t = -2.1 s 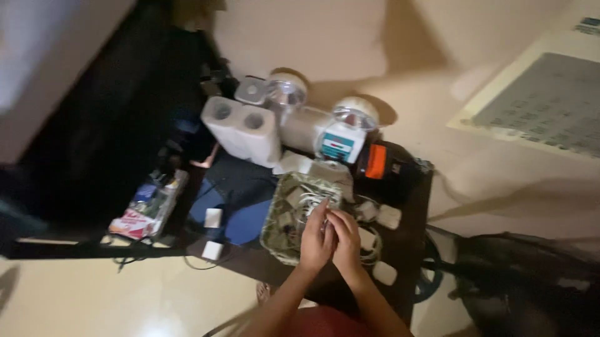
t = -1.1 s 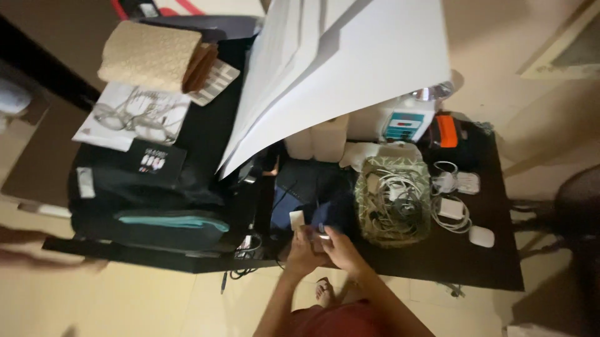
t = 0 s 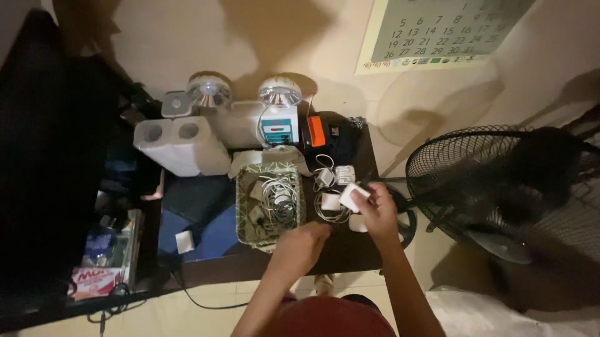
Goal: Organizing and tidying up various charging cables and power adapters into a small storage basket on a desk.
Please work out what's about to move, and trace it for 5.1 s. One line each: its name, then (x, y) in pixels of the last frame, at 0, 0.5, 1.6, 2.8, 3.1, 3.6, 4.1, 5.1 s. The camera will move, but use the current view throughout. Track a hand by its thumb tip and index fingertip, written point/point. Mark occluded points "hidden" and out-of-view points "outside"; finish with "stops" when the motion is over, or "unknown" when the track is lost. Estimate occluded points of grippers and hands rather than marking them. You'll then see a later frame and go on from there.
white charger with black cable: (354, 197) (350, 193) (336, 231) (320, 215) (328, 206) (336, 173) (325, 196) (333, 202)
left hand: (324, 236)/(327, 231) (324, 229)/(325, 234) (305, 197)/(309, 194) (304, 200)/(304, 188) (315, 195)/(320, 195) (324, 213)/(323, 228) (282, 194)/(312, 198) (323, 207)/(328, 208)
right hand: (355, 195)/(360, 187) (348, 192)/(352, 189) (345, 238)/(330, 228) (334, 222)/(322, 212) (334, 206)/(326, 202) (343, 192)/(345, 178) (335, 202)/(331, 194) (342, 205)/(334, 200)

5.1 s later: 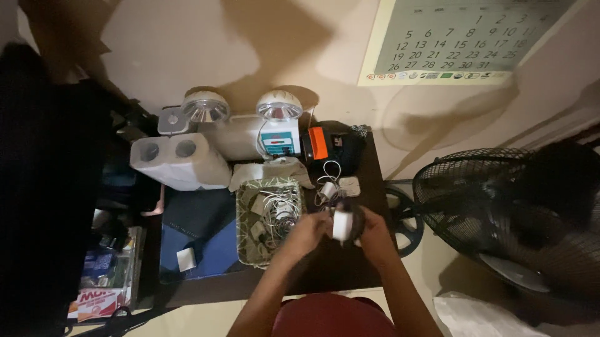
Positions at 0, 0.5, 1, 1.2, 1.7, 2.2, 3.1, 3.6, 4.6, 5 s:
white charger with black cable: (342, 224) (346, 215) (340, 250) (339, 248) (332, 247) (331, 249) (343, 237) (340, 235) (338, 221) (338, 221)
left hand: (330, 224)/(335, 224) (333, 250)/(330, 250) (327, 220)/(326, 218) (324, 218)/(318, 221) (319, 223)/(304, 230) (327, 216)/(321, 226) (322, 231)/(323, 224) (325, 236)/(325, 221) (322, 228)/(321, 215) (318, 226)/(317, 222)
right hand: (350, 221)/(341, 216) (352, 213)/(352, 207) (346, 249)/(332, 244) (341, 247)/(329, 239) (355, 249)/(335, 227) (336, 241)/(322, 236) (351, 225)/(340, 226) (345, 227)/(337, 219) (326, 228)/(340, 200) (328, 229)/(335, 204)

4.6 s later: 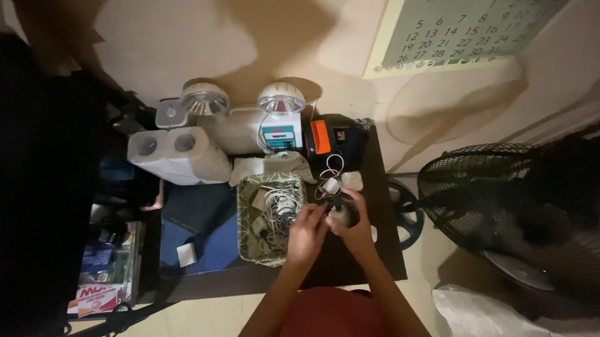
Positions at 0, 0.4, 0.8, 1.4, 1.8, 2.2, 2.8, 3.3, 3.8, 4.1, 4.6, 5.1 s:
white charger with black cable: (340, 212) (340, 212) (326, 219) (299, 219) (273, 200) (276, 202) (265, 196) (255, 192) (259, 200) stops
small white power adapter: (187, 254) (187, 254) (187, 254) (187, 254) (187, 254) (187, 254) (187, 254) (187, 254) hidden hidden hidden (263, 227)
left hand: (325, 219)/(324, 206) (320, 218)/(319, 213) (319, 226)/(307, 223) (302, 225)/(288, 227) (270, 197)/(256, 201) (268, 206)/(261, 204) (262, 205)/(251, 184) (248, 208)/(227, 194) (202, 251)/(200, 248) (204, 247)/(189, 243) (251, 235)/(244, 219) (255, 232)/(242, 211)
right hand: (328, 219)/(343, 191) (330, 220)/(338, 195) (317, 225)/(324, 193) (299, 236)/(301, 200) (276, 207)/(280, 184) (267, 195)/(271, 183) (276, 172)/(269, 166) (252, 212)/(240, 201) (216, 256)/(216, 257) (204, 251)/(209, 241) (256, 222)/(260, 210) (270, 226)/(274, 213)

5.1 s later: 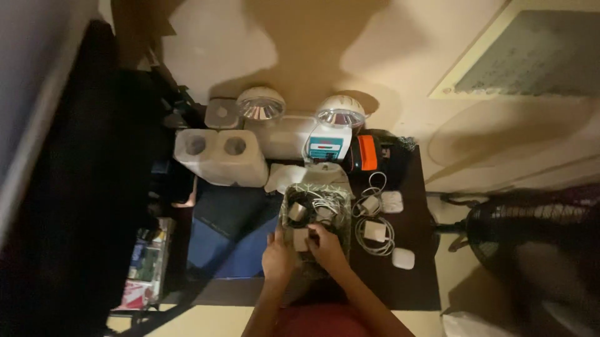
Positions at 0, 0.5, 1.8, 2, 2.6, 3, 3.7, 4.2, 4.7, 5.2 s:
large white charger with coiled white cable: (375, 231) (375, 231) (362, 229) (363, 234) (355, 218) (321, 214) (328, 201) (345, 216) stops
small white charger with looped white cable: (370, 203) (370, 203) (370, 203) (370, 203) (370, 203) (370, 203) (370, 203) (369, 203) (357, 203) (371, 202)
left hand: (291, 243)/(278, 220) (298, 254)/(287, 230) (358, 233)/(361, 234) (354, 237)/(362, 241) (344, 229)/(344, 226) (309, 219)/(296, 213) (338, 221)/(336, 196) (364, 201)/(365, 191) (369, 211)/(363, 196) (381, 211)/(367, 194)
right hand: (306, 238)/(310, 225) (310, 252)/(310, 238) (372, 230)/(379, 220) (374, 237)/(383, 228) (360, 231)/(370, 211) (340, 206)/(348, 190) (346, 199)/(346, 191) (380, 219)/(380, 216) (363, 219)/(367, 214) (374, 217)/(383, 192)

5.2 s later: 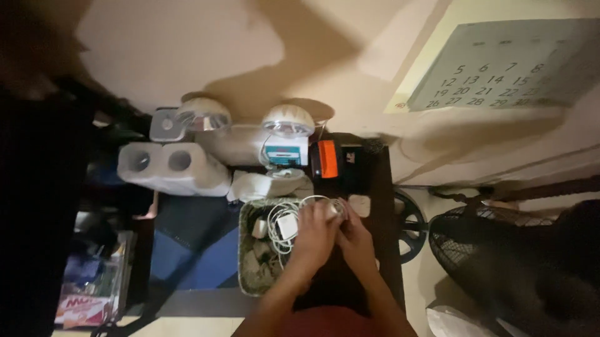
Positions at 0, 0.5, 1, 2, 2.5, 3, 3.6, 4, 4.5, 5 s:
small white charger with looped white cable: (333, 210) (270, 240) (277, 244) (297, 256) stops
rounded white case: (369, 262) (369, 262) (369, 262) (367, 262) (367, 248) (315, 274) stops
square earphone case: (359, 206) (359, 206) (359, 206) (359, 206) (359, 206) (359, 206) (359, 206) (359, 209) (355, 202) (292, 224)
green patterned storage basket: (274, 246) (274, 246) (278, 243) (307, 248) stops
left hand: (339, 222)/(327, 203) (274, 244)/(260, 236) (282, 246)/(275, 221) (324, 244)/(318, 226) (345, 236)/(345, 223) (315, 271)/(306, 260) (357, 222)/(358, 204) (352, 213)/(340, 205) (356, 211)/(339, 193) (288, 223)/(270, 209)
right hand: (335, 227)/(345, 200) (283, 251)/(279, 225) (306, 249)/(315, 223) (362, 255)/(366, 240) (354, 253)/(368, 230) (310, 287)/(312, 258) (370, 223)/(379, 209) (367, 214)/(376, 204) (366, 207)/(369, 197) (300, 220)/(304, 209)

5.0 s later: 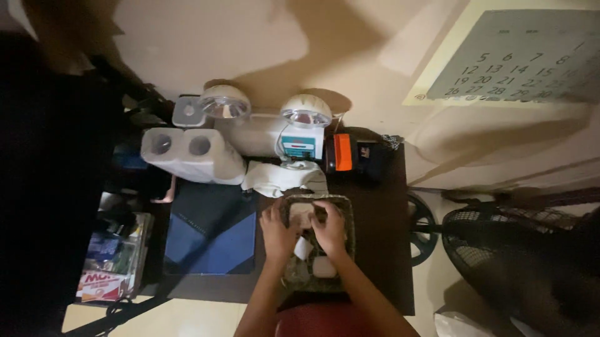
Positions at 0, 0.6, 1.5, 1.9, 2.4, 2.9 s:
left hand: (296, 215)/(279, 200) (291, 232)/(280, 219) (289, 226)/(273, 210) (289, 233)/(278, 216) (286, 239)/(280, 222) (289, 240)/(285, 225)
right hand: (309, 213)/(314, 202) (345, 237)/(358, 220) (348, 235)/(357, 217) (344, 239)/(347, 221) (350, 242)/(350, 226) (348, 245)/(349, 229)

